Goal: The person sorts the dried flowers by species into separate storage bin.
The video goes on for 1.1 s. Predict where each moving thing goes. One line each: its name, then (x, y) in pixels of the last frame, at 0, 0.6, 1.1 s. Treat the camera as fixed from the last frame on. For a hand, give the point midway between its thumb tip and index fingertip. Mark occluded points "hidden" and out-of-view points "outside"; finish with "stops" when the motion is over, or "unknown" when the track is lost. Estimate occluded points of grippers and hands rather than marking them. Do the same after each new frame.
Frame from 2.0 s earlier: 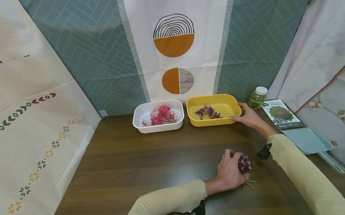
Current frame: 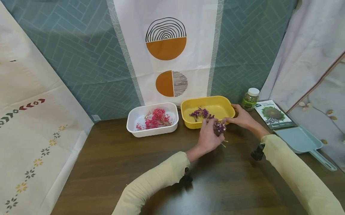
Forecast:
tied bunch of purple dried flowers: (219, 128) (222, 108) (221, 100)
left hand: (219, 127) (221, 107) (220, 99)

